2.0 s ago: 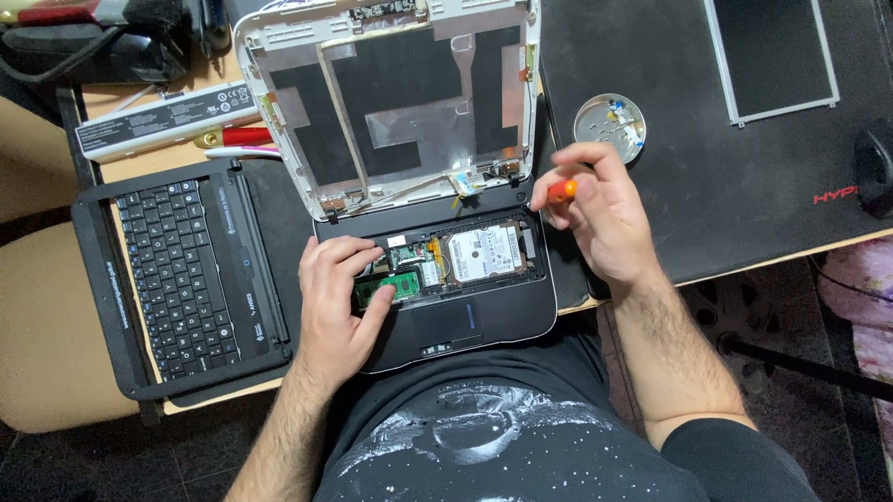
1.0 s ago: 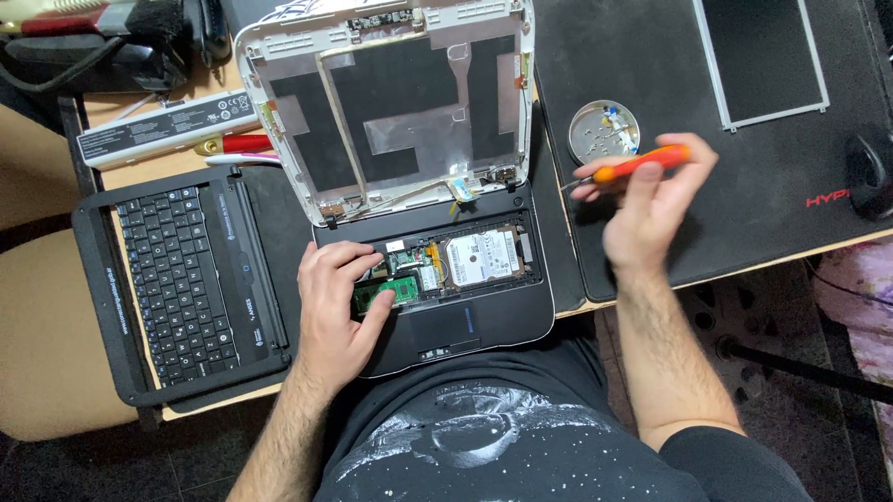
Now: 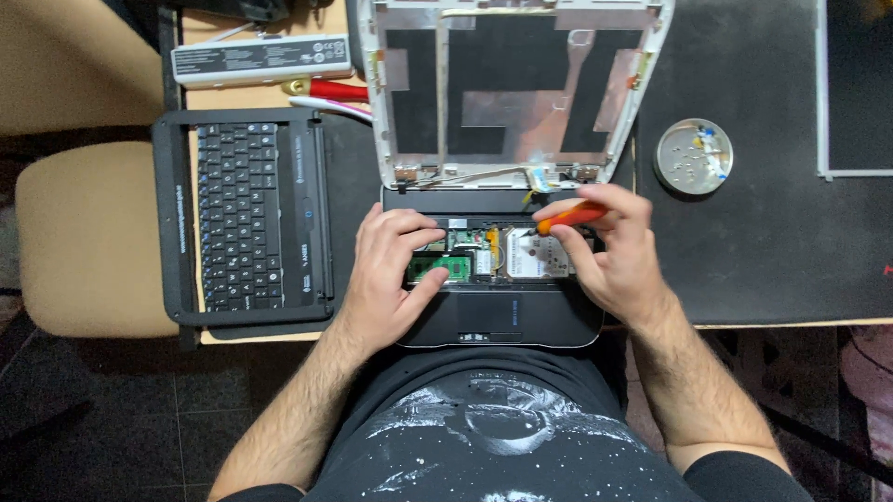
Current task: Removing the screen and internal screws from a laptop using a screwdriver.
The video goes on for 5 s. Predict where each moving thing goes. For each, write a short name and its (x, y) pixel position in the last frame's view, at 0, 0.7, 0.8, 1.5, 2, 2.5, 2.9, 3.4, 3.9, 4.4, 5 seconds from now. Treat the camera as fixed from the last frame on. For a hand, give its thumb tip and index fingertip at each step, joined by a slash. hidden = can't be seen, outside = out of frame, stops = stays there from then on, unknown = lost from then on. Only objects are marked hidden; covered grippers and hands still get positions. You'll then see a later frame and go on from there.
red and orange screwdriver: (561, 219) (492, 220) (483, 222) (481, 228) (475, 233) (477, 228) (483, 222) (488, 224) (480, 214) (490, 214) (484, 207)
right hand: (554, 224)/(583, 184) (489, 225)/(489, 198) (478, 226)/(475, 200) (473, 233)/(476, 214) (478, 244)/(466, 206) (495, 215)/(456, 218) (496, 218)/(460, 190) (479, 239)/(482, 213) (497, 202)/(463, 199) (485, 226)/(480, 199) (479, 227)/(467, 190)

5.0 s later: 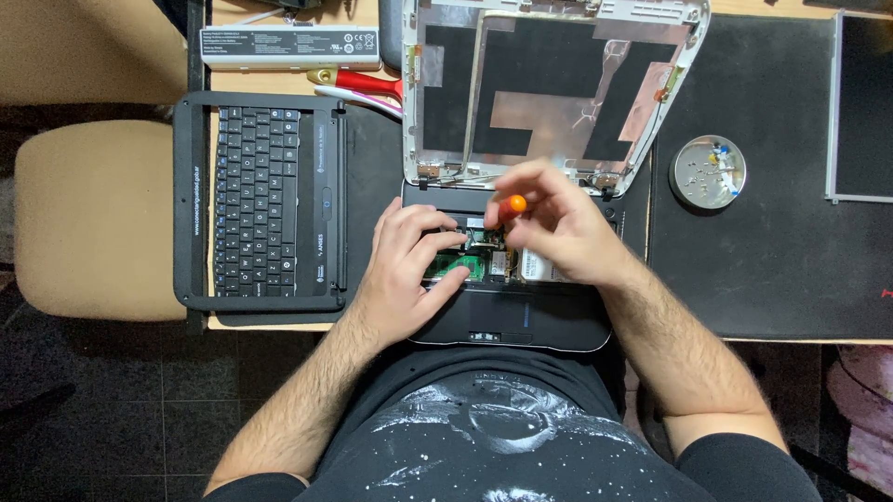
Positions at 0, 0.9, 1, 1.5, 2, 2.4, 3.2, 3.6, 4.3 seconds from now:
red and orange screwdriver: (509, 208) (768, 191) (803, 193) (662, 199) (426, 191) (421, 196) (424, 192) stops
left hand: (466, 268)/(465, 239) (432, 249)/(424, 231) stops
right hand: (503, 227)/(493, 189) (751, 178)/(748, 176) (789, 181)/(789, 178) (639, 194)/(656, 177) (425, 201)/(416, 172) (414, 201)/(400, 180) (418, 206)/(408, 167) (412, 211)/(403, 182) (416, 212)/(411, 179)

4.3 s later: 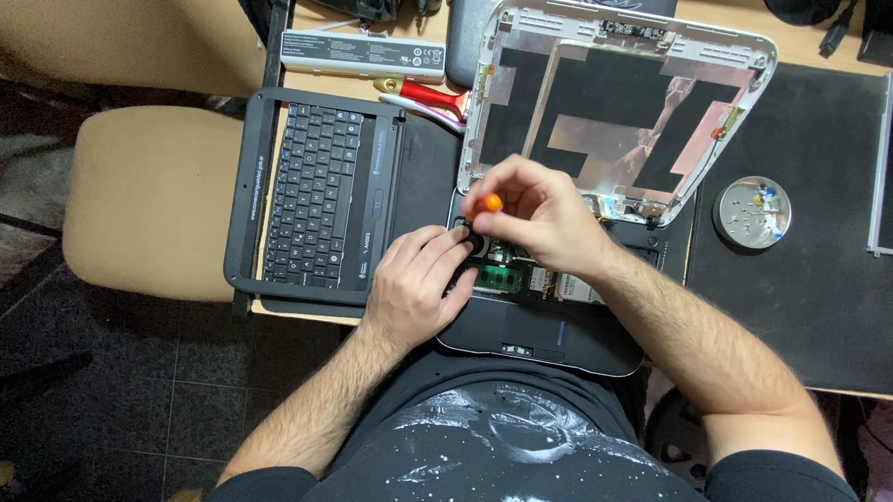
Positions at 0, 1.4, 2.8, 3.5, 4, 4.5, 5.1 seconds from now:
red and orange screwdriver: (486, 205) (497, 207) (492, 199) (494, 198) (566, 205) (855, 236) (760, 289)
right hand: (472, 222)/(471, 190) (488, 212)/(474, 192) (488, 204)/(482, 182) (490, 198)/(486, 179) (581, 196)/(583, 177) (825, 218)/(827, 216) (735, 283)/(794, 266)

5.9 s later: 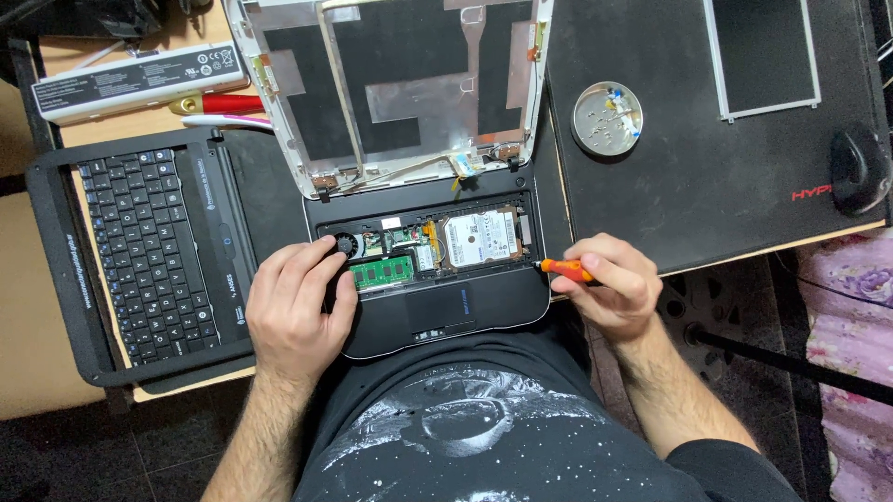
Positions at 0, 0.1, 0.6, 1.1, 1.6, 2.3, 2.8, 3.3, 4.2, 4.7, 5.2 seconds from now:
red and orange screwdriver: (561, 268) (559, 266) (554, 266) (564, 256) (566, 262) (566, 261) (563, 252) (560, 257) (566, 262) (562, 248) (566, 249)
right hand: (552, 278)/(580, 262) (550, 271)/(568, 257) (575, 270)/(568, 272) (593, 244)/(572, 228) (575, 267)/(573, 250) (567, 277)/(573, 243) (587, 244)/(566, 244) (585, 251)/(564, 229) (555, 279)/(566, 245) (552, 256)/(549, 227) (561, 254)/(558, 229)

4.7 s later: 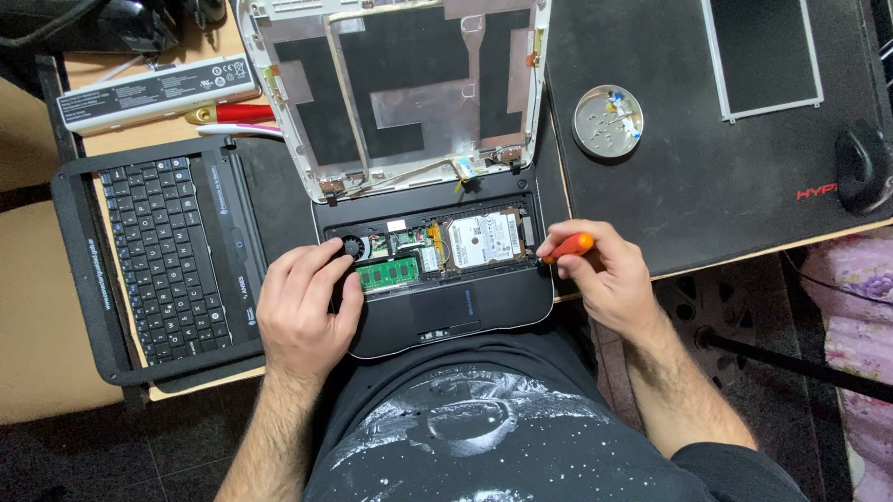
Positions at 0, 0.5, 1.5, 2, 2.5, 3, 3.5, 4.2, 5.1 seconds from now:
red and orange screwdriver: (565, 248) (569, 249) (564, 259) (566, 257) (571, 256) (569, 258) (570, 261) (574, 265) (564, 252)
right hand: (555, 256)/(552, 227) (563, 253)/(561, 230) (592, 263)/(556, 255) (548, 284)/(572, 220) (552, 260)/(567, 232) (551, 262)/(562, 235) (553, 264)/(564, 240) (572, 277)/(589, 253) (564, 259)/(558, 229)

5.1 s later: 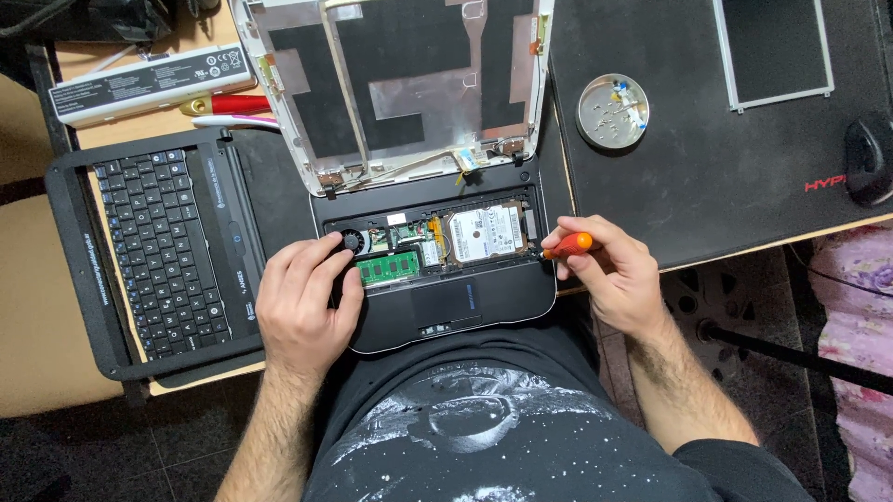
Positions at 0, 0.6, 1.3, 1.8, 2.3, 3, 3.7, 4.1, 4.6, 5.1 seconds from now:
right hand: (567, 254)/(561, 224) (576, 253)/(562, 226) (590, 264)/(561, 227) (564, 274)/(580, 230) (575, 255)/(567, 232) (577, 273)/(579, 222) (586, 252)/(555, 225) (581, 267)/(566, 219) (569, 258)/(571, 240) (568, 256)/(568, 241)

